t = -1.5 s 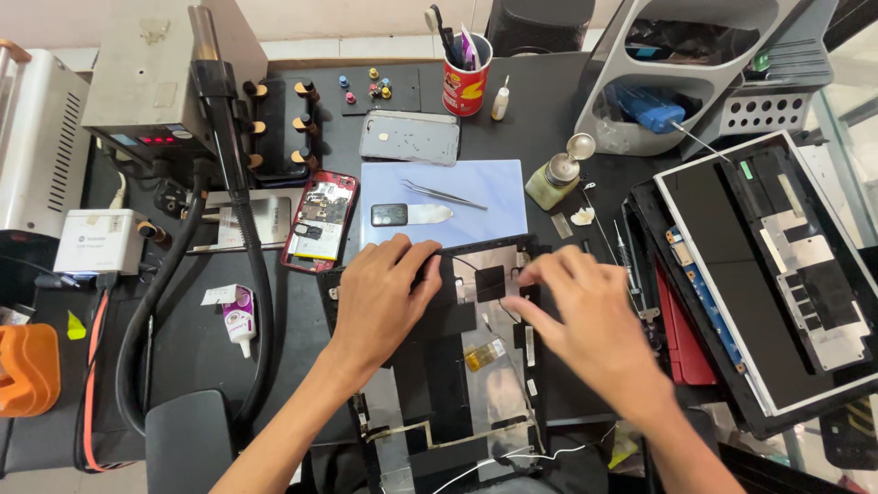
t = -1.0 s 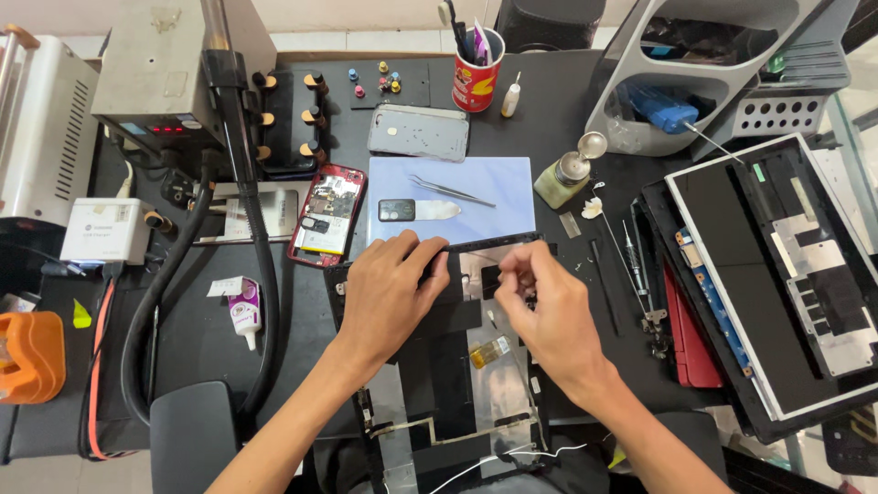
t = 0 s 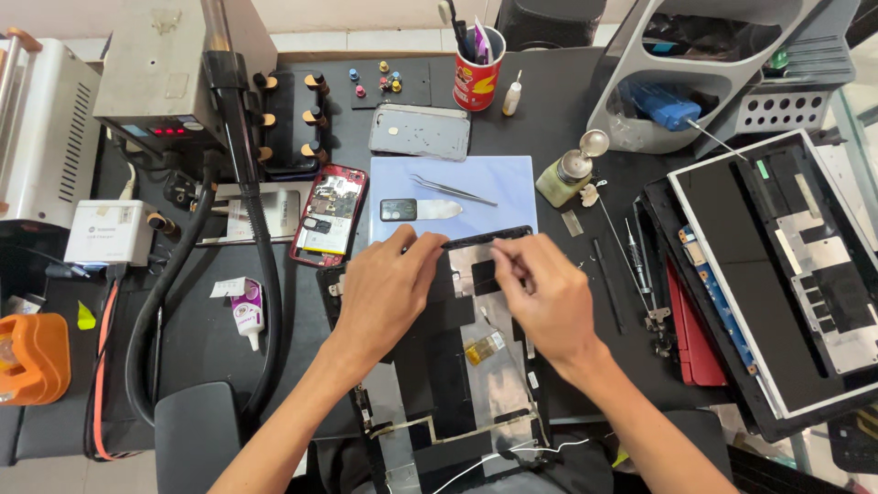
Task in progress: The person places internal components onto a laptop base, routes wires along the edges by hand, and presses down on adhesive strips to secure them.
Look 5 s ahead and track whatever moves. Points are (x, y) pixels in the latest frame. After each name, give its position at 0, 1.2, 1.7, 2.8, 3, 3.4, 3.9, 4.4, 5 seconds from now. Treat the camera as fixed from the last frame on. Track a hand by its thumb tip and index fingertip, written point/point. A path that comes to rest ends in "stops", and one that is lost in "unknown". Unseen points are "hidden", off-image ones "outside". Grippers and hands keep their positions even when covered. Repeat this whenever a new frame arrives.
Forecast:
thin black wire: (490, 244) (531, 246) (533, 247) (512, 249) (511, 250) (517, 249) (538, 264) (537, 251) (519, 265)
left hand: (436, 256)/(440, 241) (479, 251)/(489, 222) (483, 244)/(467, 238) (493, 241)/(469, 238) stops
right hand: (495, 259)/(499, 249) (529, 257)/(539, 249) (528, 252)/(535, 244) (516, 262)/(520, 248) (512, 265)/(516, 247) (516, 258)/(527, 250) (530, 267)/(544, 247) (539, 256)/(551, 251) (521, 271)/(530, 264)

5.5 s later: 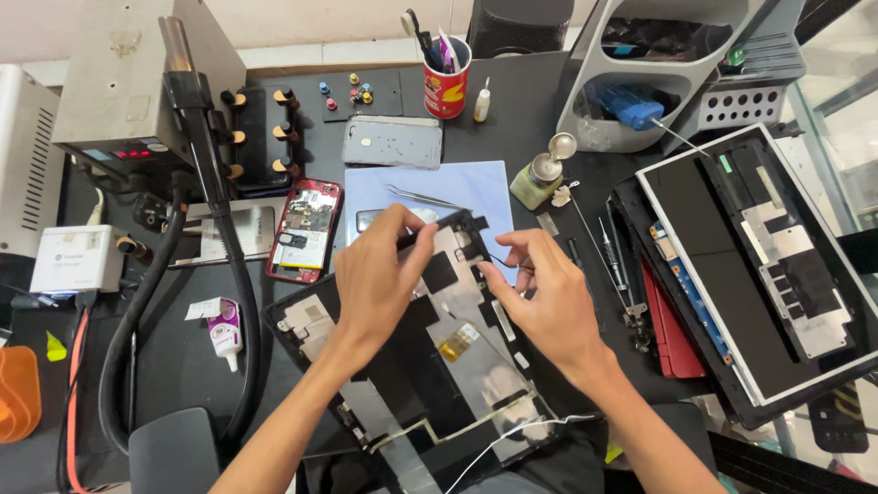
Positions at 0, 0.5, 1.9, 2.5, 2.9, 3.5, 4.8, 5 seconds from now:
black laptop casing with silver foil lining: (420, 360) (428, 349) (486, 407) (491, 413) stops
thin black wire: (499, 262) (456, 236) (421, 329) (410, 335) (401, 331) (398, 332) (402, 333) (409, 328)
left hand: (434, 229)/(416, 233) (391, 216)/(381, 222) (396, 344)/(393, 316) (397, 337)/(391, 328) (395, 335)/(392, 335) stops
right hand: (486, 271)/(502, 245) (458, 250)/(462, 234) (430, 335)/(427, 319) (421, 349)/(411, 334) (422, 348)/(406, 325) (415, 359)/(399, 332) (415, 351)/(408, 330) (415, 337)/(417, 320)

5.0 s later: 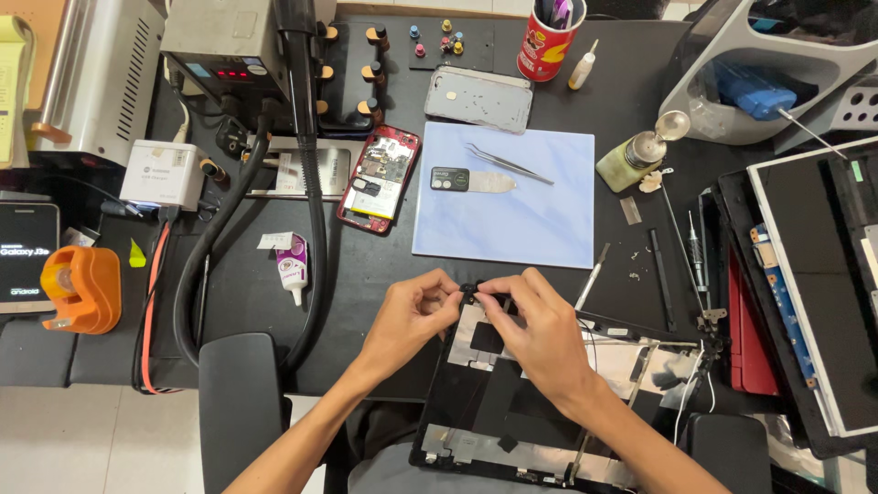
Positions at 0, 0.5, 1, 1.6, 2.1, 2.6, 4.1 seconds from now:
left hand: (460, 299)/(459, 305) (463, 300)/(471, 281) (467, 308)/(462, 301) (467, 308)/(454, 291) (467, 306)/(459, 278) (475, 304)/(472, 304) (469, 297)/(465, 304)
right hand: (481, 305)/(486, 289) (496, 304)/(499, 287) (508, 307)/(502, 293) (487, 312)/(496, 303) (492, 314)/(496, 301) (492, 312)/(501, 278) (478, 304)/(489, 298)

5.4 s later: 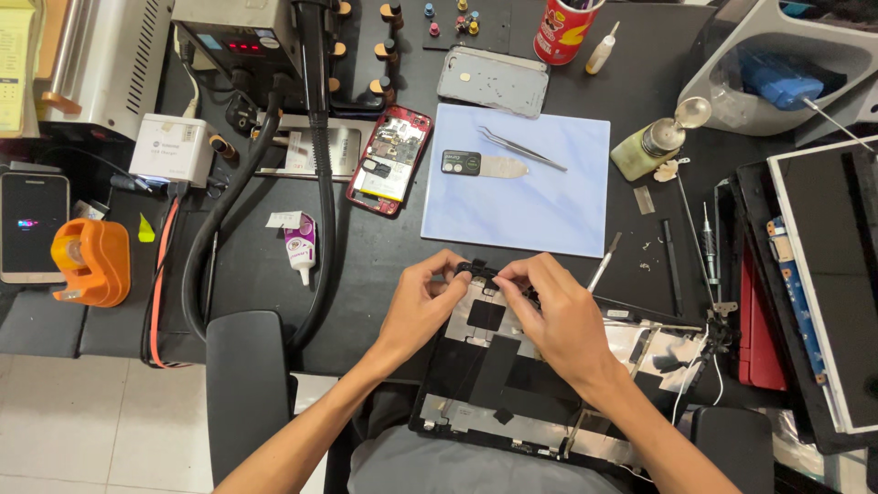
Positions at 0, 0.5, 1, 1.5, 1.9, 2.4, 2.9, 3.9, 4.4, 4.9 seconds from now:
black laptop casing with silver foil lining: (560, 380) (557, 381) (557, 381) (558, 382) (559, 383) (561, 382) (552, 370) (561, 365) (544, 368) (555, 348)
thin black wire: (491, 279) (486, 275) (484, 276) (479, 277) (491, 279) (491, 274) (575, 245) (605, 263) (605, 263) hidden
thin white wire: (693, 361) (693, 361) (693, 361) (693, 361) (693, 361) (693, 361) (693, 361) (739, 351) (751, 331) (523, 221)
left hand: (469, 278)/(469, 282) (468, 279)/(465, 286) (470, 279)/(465, 287) (470, 282)/(460, 287) (471, 281)/(473, 283) (473, 280)/(484, 273) (458, 274)/(461, 270) (529, 284)/(531, 270) (637, 302)/(630, 284) (607, 249)/(607, 246)
right hand: (500, 287)/(510, 277) (495, 280)/(504, 271) (491, 283)/(500, 273) (482, 287)/(489, 274) (499, 285)/(505, 274) (499, 278)/(504, 267) (601, 239)/(601, 235) (728, 363)/(716, 352) (748, 380)/(733, 367) (778, 374)/(764, 355)

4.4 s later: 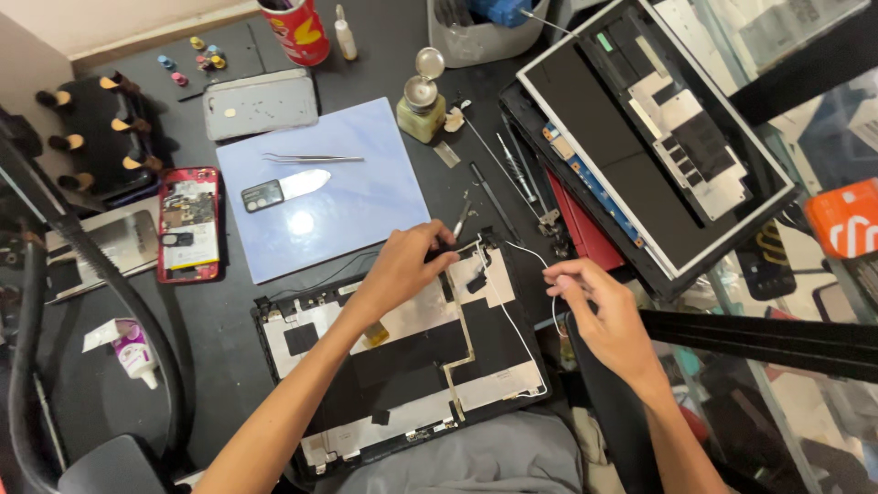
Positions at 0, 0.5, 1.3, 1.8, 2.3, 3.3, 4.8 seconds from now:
black laptop casing with silver foil lining: (405, 354) (399, 333) (350, 301) (340, 340) (336, 334) (325, 335) (337, 337)
thin white wire: (510, 247) (282, 242) (282, 242) (282, 242) (282, 242) (339, 223) (84, 262)
left hand: (457, 255)/(448, 240) (404, 222)/(407, 219) (216, 272)/(213, 272) (229, 318)/(230, 321) (264, 278)/(248, 283) (355, 216)/(341, 205) (37, 292)/(25, 256)
right hand: (561, 280)/(550, 273) (579, 263)/(569, 251) (388, 191)/(388, 154) (360, 235)/(372, 173) (369, 234)/(381, 170) (375, 229)/(371, 170) (380, 229)/(379, 172)

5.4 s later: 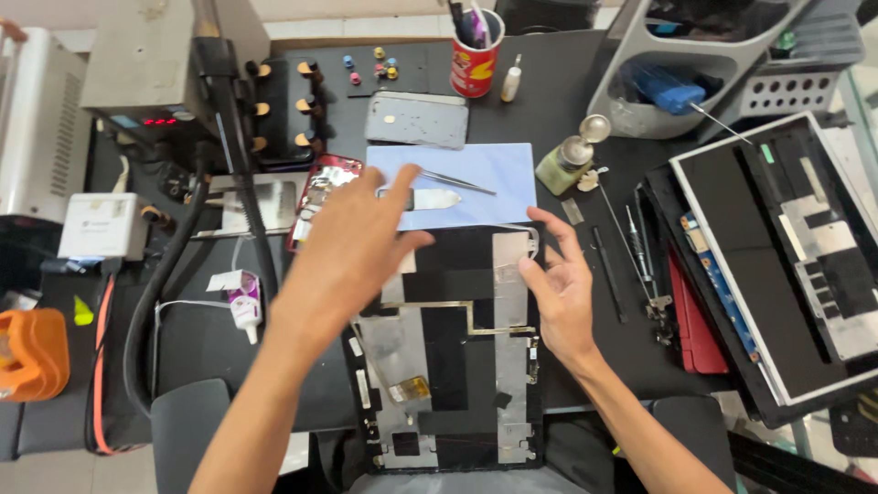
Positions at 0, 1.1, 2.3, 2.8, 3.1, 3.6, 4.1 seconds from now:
thin white wire: (244, 247) (339, 194) (353, 226) (350, 216) (352, 213) (357, 215) (356, 227)
left hand: (425, 238)/(414, 168) (516, 250)/(510, 234) (516, 250)/(505, 235) (511, 254)/(505, 236) (496, 251)/(488, 232) (503, 257)/(495, 242) (503, 263)/(491, 252)
right hand: (518, 263)/(532, 210) (516, 270)/(524, 218) (526, 269)/(514, 226) (531, 273)/(522, 232) (534, 272)/(523, 231) (540, 254)/(530, 232) (539, 253)/(529, 234)

